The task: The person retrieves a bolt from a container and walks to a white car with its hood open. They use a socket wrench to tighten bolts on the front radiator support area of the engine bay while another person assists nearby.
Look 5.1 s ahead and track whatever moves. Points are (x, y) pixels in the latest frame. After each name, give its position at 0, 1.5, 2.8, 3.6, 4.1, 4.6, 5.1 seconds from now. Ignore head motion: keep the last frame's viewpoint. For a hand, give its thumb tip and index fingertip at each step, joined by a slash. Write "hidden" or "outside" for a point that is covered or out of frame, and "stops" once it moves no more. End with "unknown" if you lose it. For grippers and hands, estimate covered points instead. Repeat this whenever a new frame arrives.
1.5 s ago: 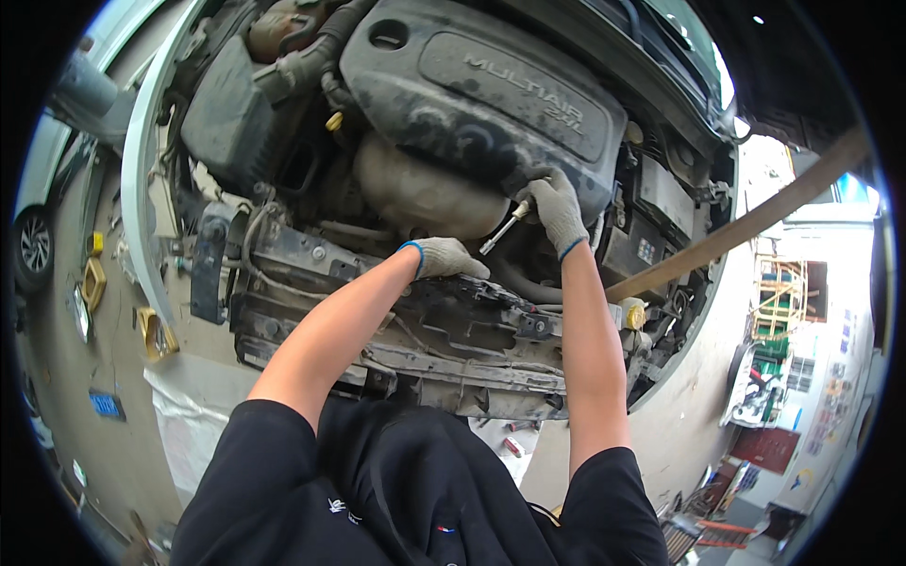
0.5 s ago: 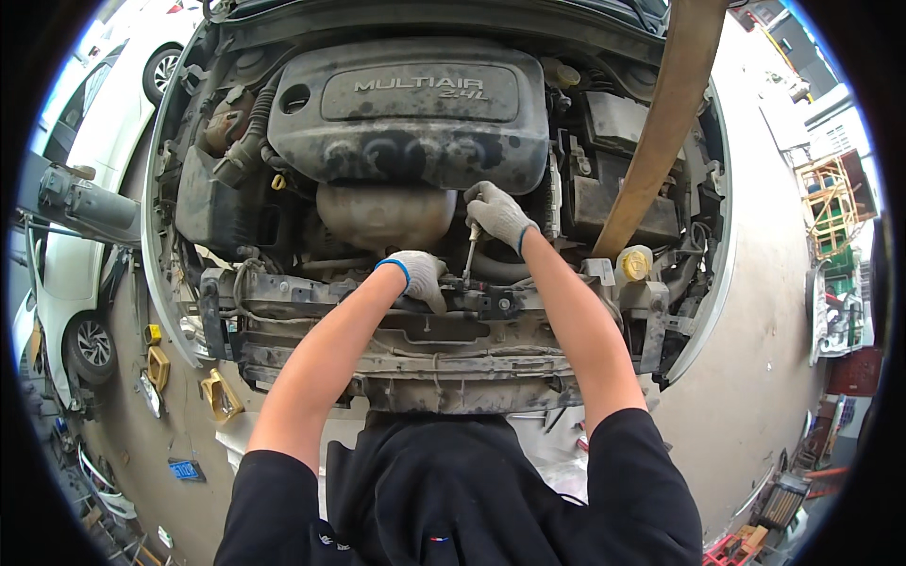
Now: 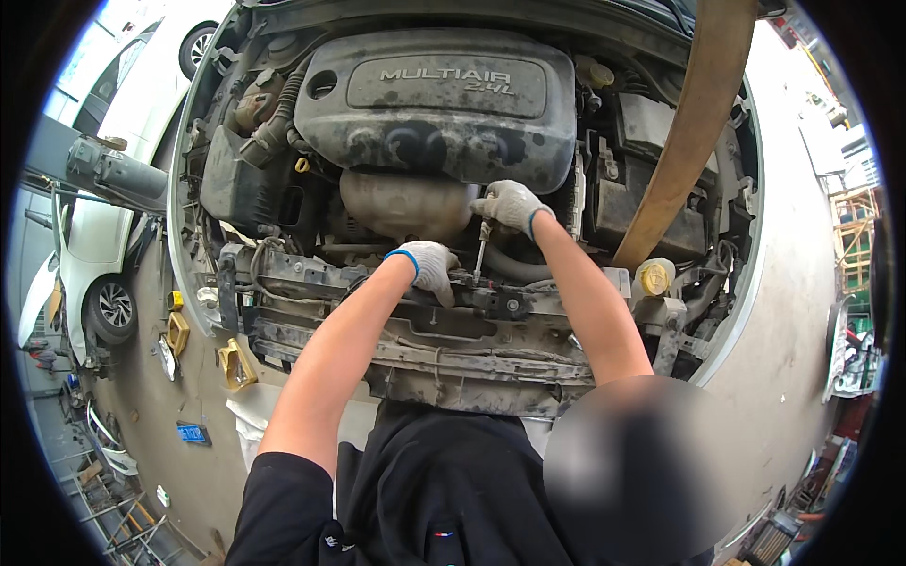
socket driver with yellowish handle: (483, 238) (495, 234) (489, 233) (492, 219) (441, 242) (452, 316) (452, 353)
small chrome ratchet wrench: hidden hidden hidden hidden (581, 341) (544, 335) (492, 347)
left hand: (444, 306)/(449, 276) (439, 258)/(450, 256) (434, 291)/(456, 264) (482, 235)/(476, 224) (453, 239)/(469, 242) (453, 334)/(457, 326) (449, 367)/(460, 351)
right hand: (479, 208)/(485, 210) (494, 196)/(492, 194) (481, 214)/(482, 201) (486, 184)/(494, 178) (589, 340)/(605, 338) (554, 346)/(552, 338) (507, 349)/(498, 340)

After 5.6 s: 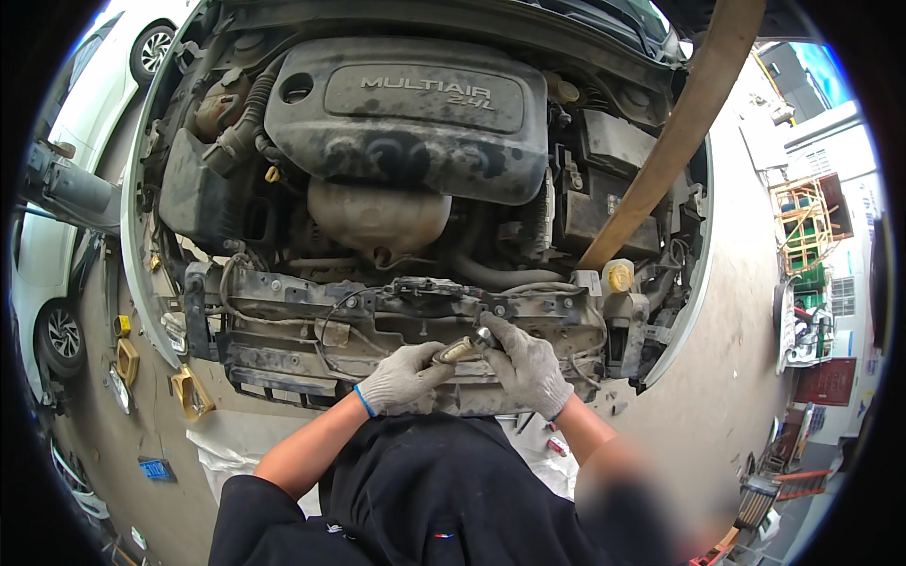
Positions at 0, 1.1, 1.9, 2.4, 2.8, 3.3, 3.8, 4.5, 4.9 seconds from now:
socket driver with yellowish handle: (449, 354) (500, 290) (525, 240) (486, 290) (503, 269) (499, 245) (508, 274) (502, 355) (505, 381)
small chrome ratchet wrench: (484, 337) (535, 279) (600, 220) hidden hidden hidden hidden (538, 392) (543, 383)
left hand: (451, 369)/(447, 359) (495, 315)/(483, 305) (480, 172)/(471, 164) (423, 300)/(399, 283) (394, 300)/(386, 271) (388, 296)/(382, 289) (398, 293)/(391, 288) (390, 300)/(380, 273) (393, 293)/(367, 269)
right hand: (491, 353)/(489, 320) (532, 299)/(536, 263) (580, 222)/(570, 225) (532, 267)/(522, 269) (545, 247)/(538, 252) (531, 205)/(527, 212) (551, 244)/(543, 251) (549, 354)/(540, 354) (534, 378)/(530, 373)

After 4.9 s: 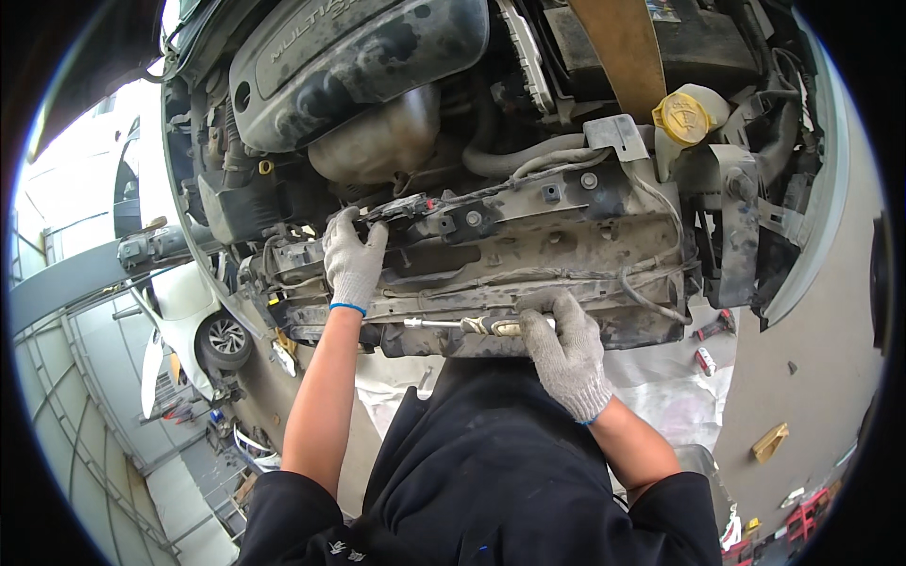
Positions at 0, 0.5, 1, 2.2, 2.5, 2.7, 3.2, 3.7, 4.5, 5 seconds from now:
socket driver with yellowish handle: (474, 325) (475, 328) (475, 329) (484, 317) (466, 199) (426, 142) (440, 122) (441, 131) (444, 142) (441, 141)
small chrome ratchet wrench: (549, 324) (547, 331) (545, 334) (548, 223) (547, 186) (471, 82) hidden hidden hidden hidden
left hand: (381, 227)/(353, 213) (359, 236)/(349, 216) (355, 235)/(351, 224) (331, 236)/(324, 225) (347, 213)/(348, 223) (350, 213)/(353, 224) (345, 216)/(346, 230) stops
right hand: (528, 318)/(529, 308) (522, 332)/(525, 315) (521, 336)/(526, 317) (546, 302)/(540, 296) (512, 204)/(519, 176) (449, 98)/(456, 88) (400, 78)/(428, 77) (408, 88)/(433, 91) (407, 105)/(432, 102) (400, 104)/(423, 95)

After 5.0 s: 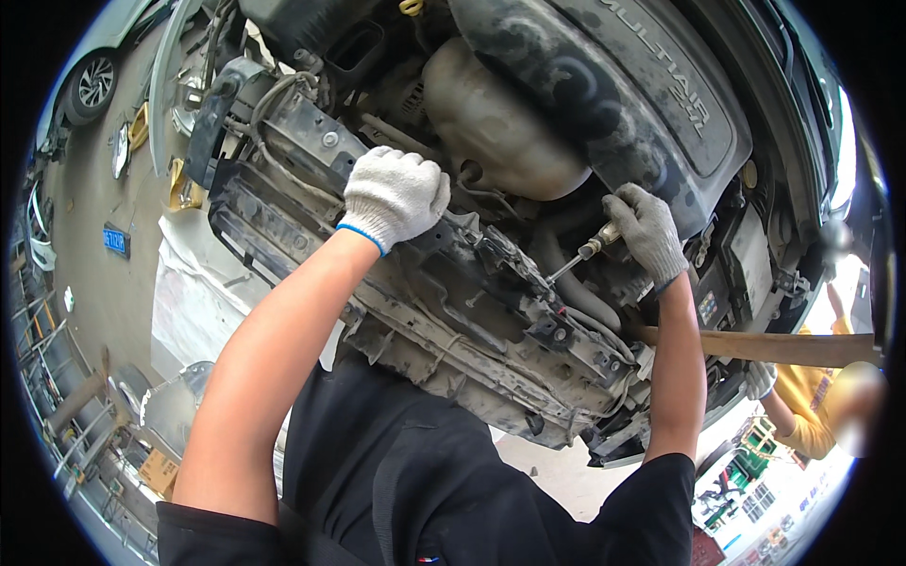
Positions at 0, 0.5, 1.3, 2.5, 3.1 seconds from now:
socket driver with yellowish handle: (587, 250) (591, 243) (603, 252) (589, 256) (538, 194)
left hand: (440, 176)/(420, 185) (451, 180)/(434, 188) (455, 183)/(442, 187) (451, 184)/(434, 189) (444, 180)/(425, 188)
right hand: (609, 200)/(613, 206) (601, 195)/(613, 191) (619, 208)/(622, 210) (610, 197)/(619, 207) (574, 126)/(584, 145)

